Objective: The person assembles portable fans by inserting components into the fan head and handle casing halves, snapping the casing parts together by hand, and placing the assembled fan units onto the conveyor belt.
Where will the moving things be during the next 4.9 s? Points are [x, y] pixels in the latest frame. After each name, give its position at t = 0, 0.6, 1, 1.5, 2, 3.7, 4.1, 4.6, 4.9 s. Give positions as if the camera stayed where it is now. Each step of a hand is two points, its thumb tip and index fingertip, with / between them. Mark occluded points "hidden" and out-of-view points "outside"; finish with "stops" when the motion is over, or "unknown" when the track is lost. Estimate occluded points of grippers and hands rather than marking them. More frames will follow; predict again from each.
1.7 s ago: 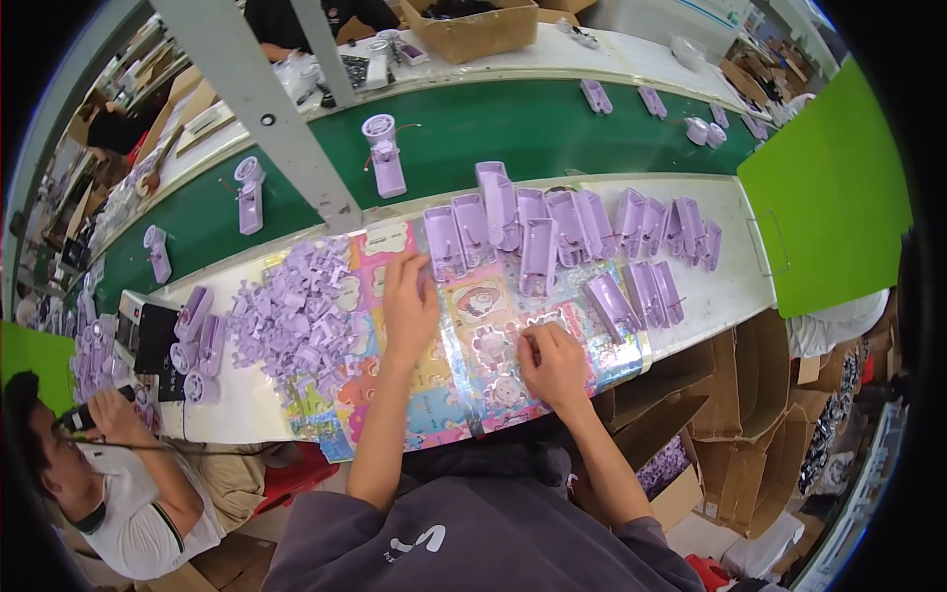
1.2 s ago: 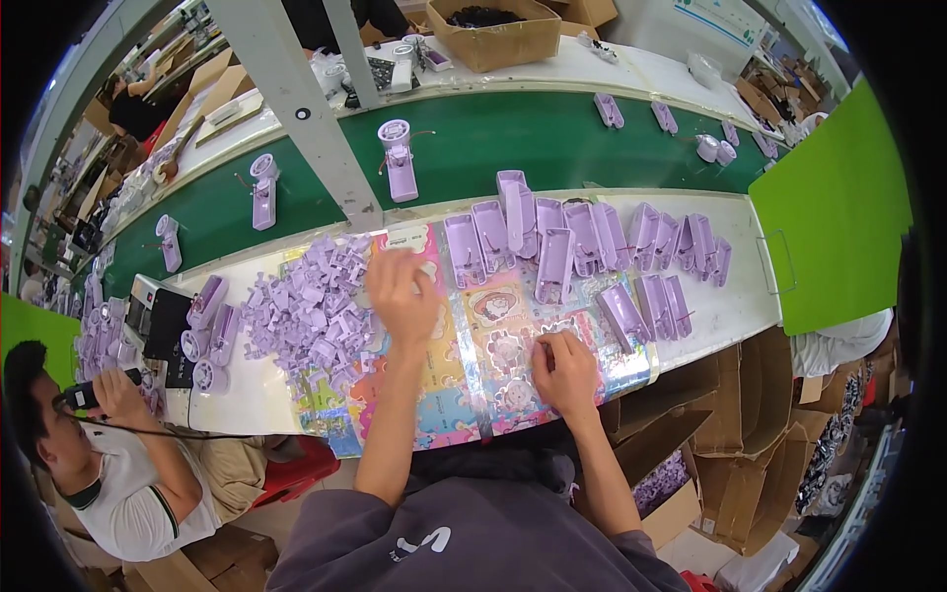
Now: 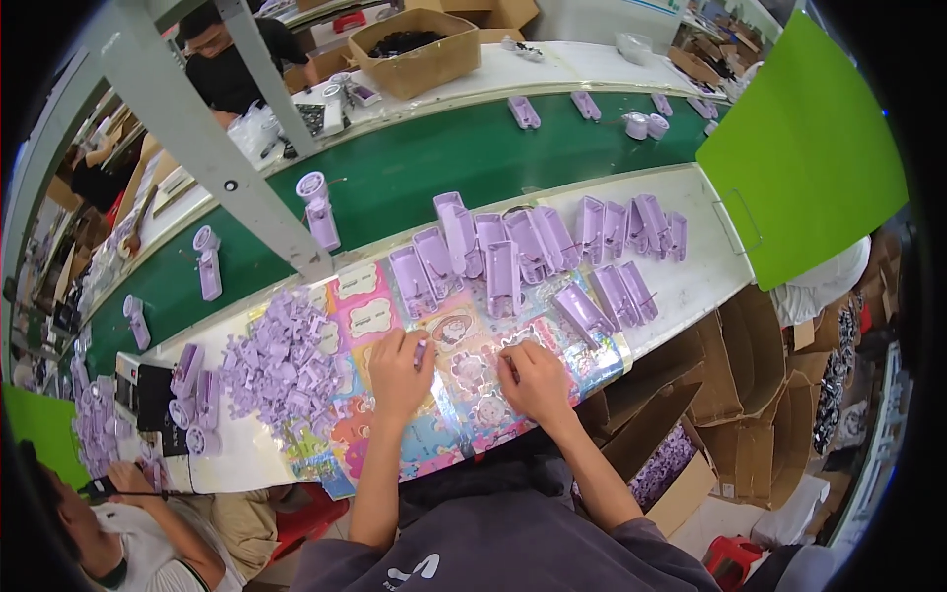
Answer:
purple handle casing half: [586, 105] [586, 105] [586, 105] [586, 105] [586, 105] [586, 105] [586, 105] [586, 105] [524, 104]
small purple hinge clip: [420, 354] [416, 352] [416, 351] [413, 350] [409, 336] [384, 374] [382, 380] [386, 386] [392, 388]
left hand: [433, 348]/[428, 338] [429, 348]/[424, 339] [429, 347]/[424, 340] [427, 345]/[423, 337] [425, 331]/[418, 327] [393, 362]/[388, 363] [388, 367]/[384, 367] [387, 372]/[384, 361] [391, 377]/[388, 365]

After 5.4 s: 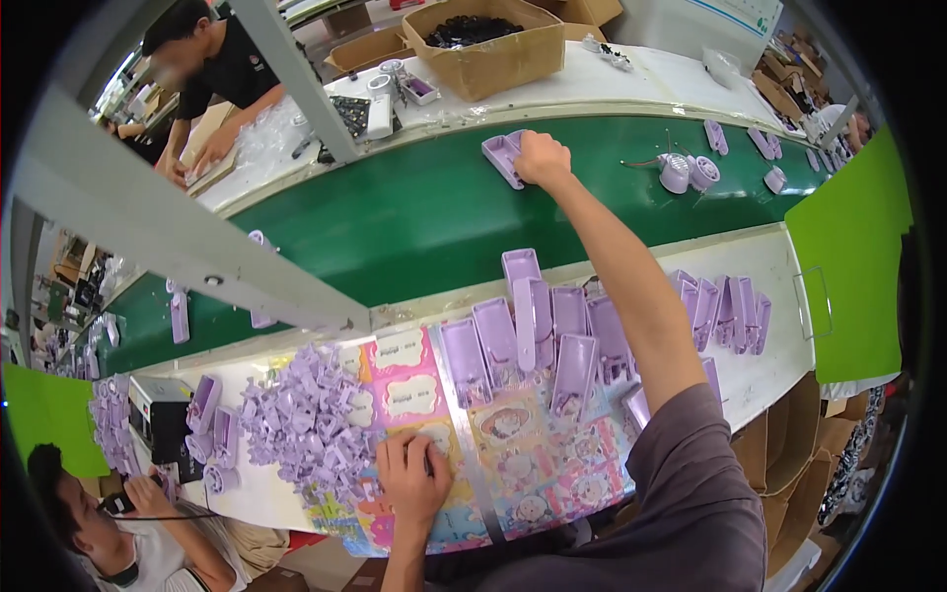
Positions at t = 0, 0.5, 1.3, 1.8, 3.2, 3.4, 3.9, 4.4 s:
purple fan head: [673, 173] [673, 173] [647, 165] [569, 290] [453, 540] [450, 545] [483, 546] [506, 561]
purple handle casing half: [502, 161] [475, 490] [506, 470] stops
purple handle casing half: [515, 147] [486, 421] [522, 438] stops
small purple hinge clip: [428, 463] [429, 455] [430, 467] [417, 472] hidden hidden [510, 519] [532, 537]
left hand: [430, 446]/[426, 439] [430, 440]/[429, 434] [429, 448]/[428, 437] [431, 490]/[402, 464] [485, 530]/[447, 506] [485, 533]/[446, 514] [490, 524]/[490, 508] [515, 541]/[513, 530]
right hand: [517, 159]/[527, 147] [510, 431]/[512, 424] [642, 173]/[648, 147] [555, 323]/[575, 238] [486, 527]/[453, 506] [487, 533]/[454, 509] [507, 532]/[507, 502] [528, 548]/[526, 527]

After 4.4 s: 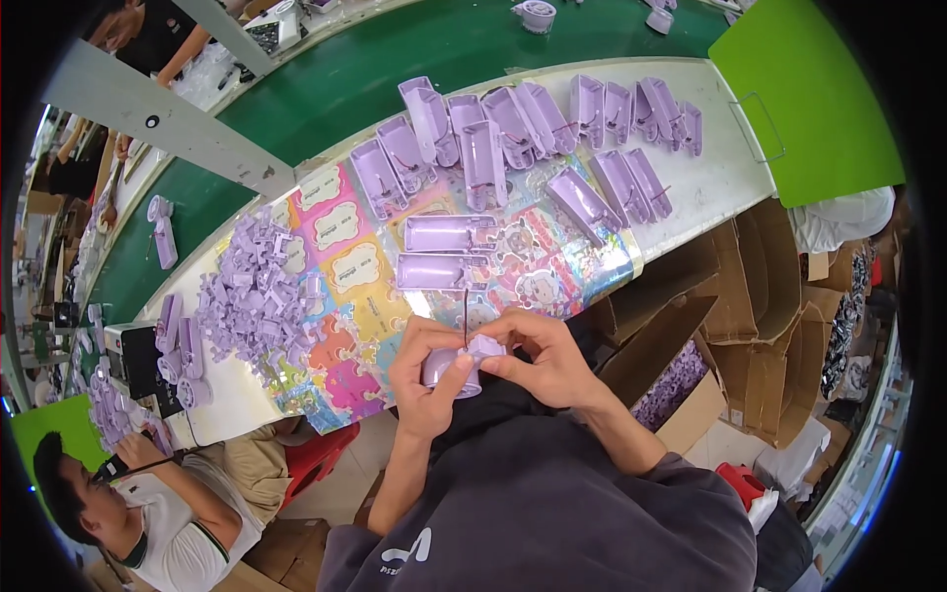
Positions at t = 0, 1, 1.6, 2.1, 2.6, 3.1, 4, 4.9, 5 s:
purple fan head: [451, 370] [536, 322] [505, 311] [495, 304] [395, 153] [304, 91] [262, 103] stops
purple fan head: [537, 16] [537, 16] [537, 16] [537, 16] [537, 16] [537, 16] [338, 187] [353, 364] [359, 366]
purple handle casing half: [440, 272] [434, 299] [446, 321] [434, 308] [369, 231] [317, 134] [264, 143] stops
small purple hinge clip: [484, 349] [501, 318] [469, 316] hidden hidden hidden hidden hidden hidden
small purple hinge clip: hidden hidden hidden hidden hidden hidden hidden [372, 304] [400, 326]
left hand: [466, 356]/[461, 344] [431, 328]/[420, 292] [444, 346]/[448, 290] [459, 323]/[449, 284] [385, 203]/[383, 194] [306, 95]/[282, 93] [391, 220]/[381, 172] [403, 357]/[363, 315] [408, 361]/[369, 313]
right hand: [482, 364]/[474, 338] [524, 340]/[529, 287] [522, 330]/[490, 278] [520, 322]/[473, 269] [512, 269]/[524, 216] [512, 282]/[511, 276] [524, 266]/[524, 262] [385, 296]/[357, 289] [417, 315]/[388, 312]

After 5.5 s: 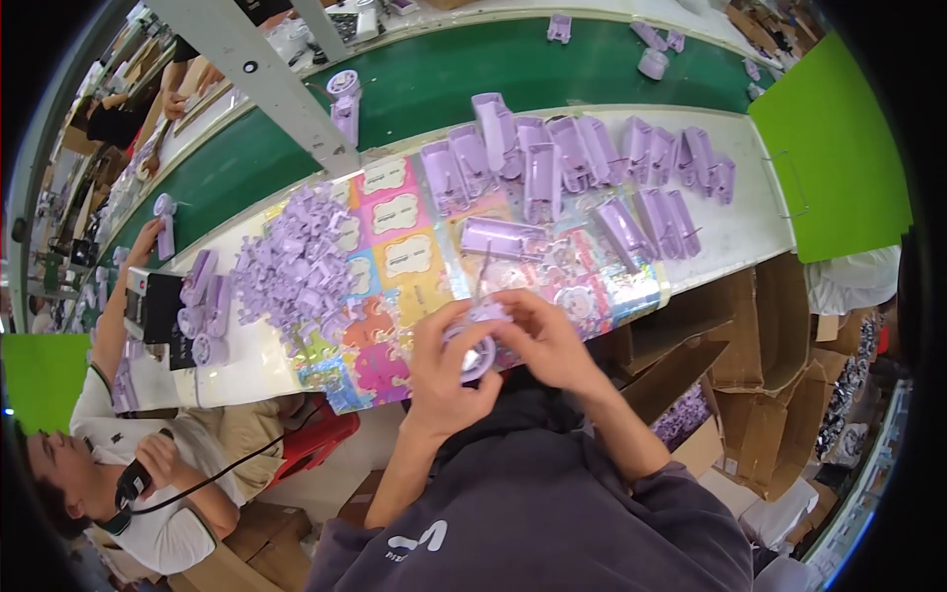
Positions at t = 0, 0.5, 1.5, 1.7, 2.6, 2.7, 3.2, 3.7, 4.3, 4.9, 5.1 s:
purple fan head: [471, 352] [500, 345] [590, 299] [577, 295] [492, 164] [433, 86] [366, 91] stops
purple fan head: [653, 64] [653, 64] [653, 64] [653, 64] [653, 64] [653, 64] [653, 64] [653, 64] [653, 64] [581, 63] [570, 50]
purple handle casing half: [502, 238] [502, 238] [507, 281] [506, 299] [448, 221] [417, 146] [376, 128] stops
purple handle casing half: [559, 28] [559, 28] [559, 28] [559, 28] [559, 28] [559, 28] [559, 28] [496, 32] [417, 196] [444, 252] [444, 252]
small purple hinge clip: [487, 312] [528, 325] [559, 291] [537, 297] hidden hidden hidden hidden hidden hidden hidden
left hand: [484, 357]/[481, 315] [516, 329]/[513, 320] [493, 301]/[511, 247] [503, 320]/[516, 269] [471, 205]/[468, 190] [431, 131]/[427, 131] [389, 74]/[364, 58] [494, 48]/[478, 21] [430, 237]/[388, 201] [459, 302]/[427, 277] [448, 298]/[432, 285]
right hand: [491, 326]/[487, 295] [526, 339]/[524, 306] [580, 315]/[596, 264] [576, 320]/[572, 268] [561, 275]/[575, 227] [549, 280]/[558, 248] [542, 291]/[546, 285] [537, 292]/[543, 285] [546, 285]/[550, 281] [582, 70]/[583, 39] [574, 67]/[568, 34]

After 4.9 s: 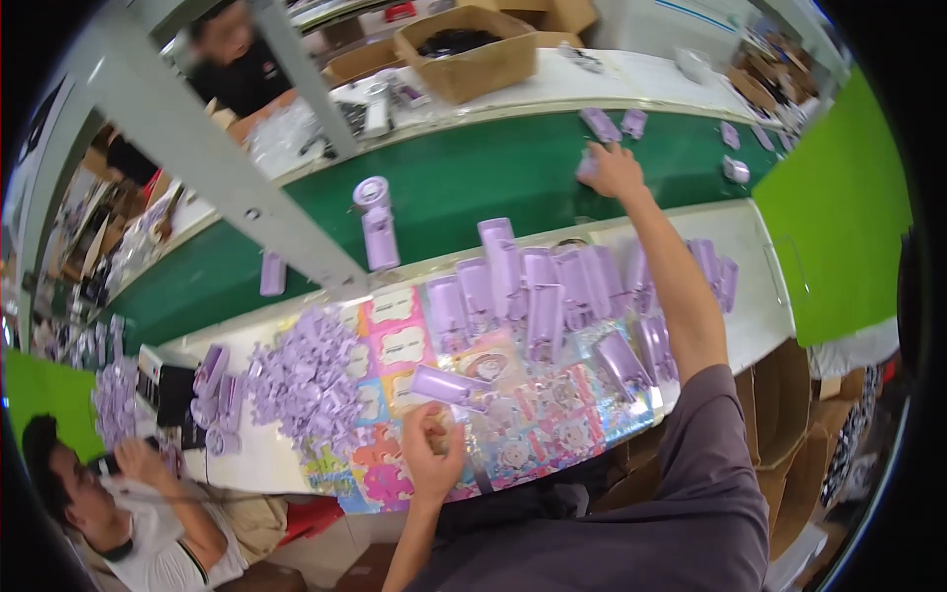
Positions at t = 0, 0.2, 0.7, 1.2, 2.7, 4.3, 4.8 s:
purple fan head: [589, 167] [578, 158] [394, 465] [402, 477] [502, 454] [536, 433] [530, 424]
purple handle casing half: [448, 388] [448, 388] [448, 388] [448, 388] [448, 388] [472, 430] [472, 425]
small purple hinge clip: hidden hidden hidden [344, 319] [519, 425] [502, 429] [499, 424]
left hand: [461, 427]/[431, 403] [451, 423]/[436, 412] [373, 439]/[406, 415] [434, 467]/[404, 446] [500, 450]/[497, 423] [494, 451]/[489, 411] [493, 435]/[488, 399]
right hand: [590, 174]/[592, 139] [582, 176]/[578, 140] [404, 454]/[376, 432] [365, 337]/[354, 331] [511, 481]/[540, 435] [545, 439]/[521, 398] [552, 426]/[511, 395]

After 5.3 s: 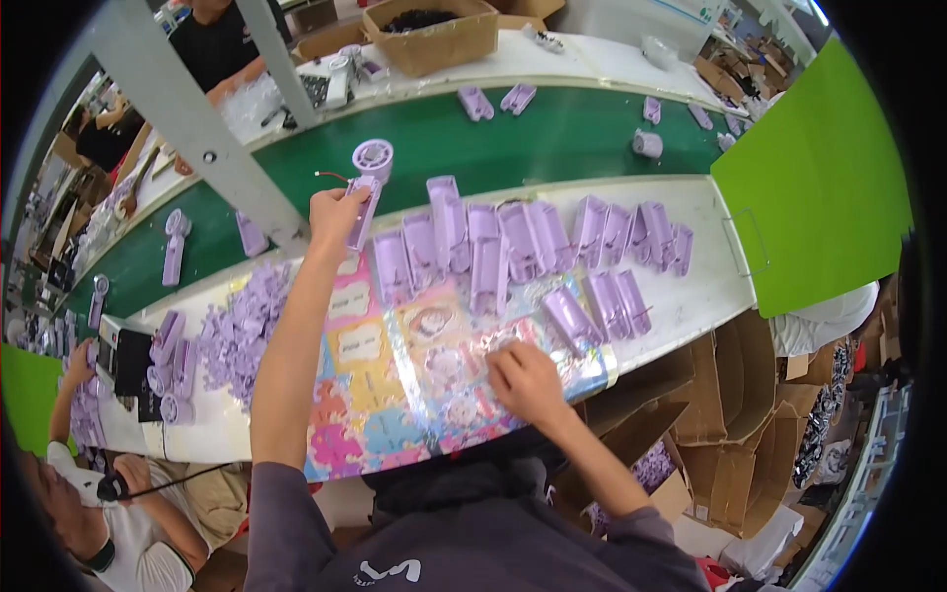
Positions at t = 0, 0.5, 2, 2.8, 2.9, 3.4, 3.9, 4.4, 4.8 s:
purple fan head: hidden hidden [339, 316] [407, 391] [429, 392] [497, 363] [498, 362] [503, 366] [485, 370]
purple handle casing half: [360, 212] [331, 186] hidden hidden hidden hidden hidden hidden hidden
purple handle casing half: hidden hidden [379, 241] [375, 269] [375, 269] [381, 268] [368, 296] [363, 327] [386, 378]
left hand: [363, 189]/[362, 196] [383, 109]/[363, 90] [408, 251]/[387, 244] [364, 402]/[373, 353] [394, 407]/[393, 349] [351, 265]/[386, 246] [347, 295]/[362, 261] [353, 344]/[360, 293] [395, 404]/[403, 349]
right hand: [491, 365]/[492, 357] [495, 370]/[497, 362] [501, 353]/[503, 348] [403, 442]/[418, 364] [405, 430]/[432, 356] [479, 384]/[509, 340] [478, 384]/[507, 337] [484, 390]/[501, 345] [468, 403]/[458, 359]

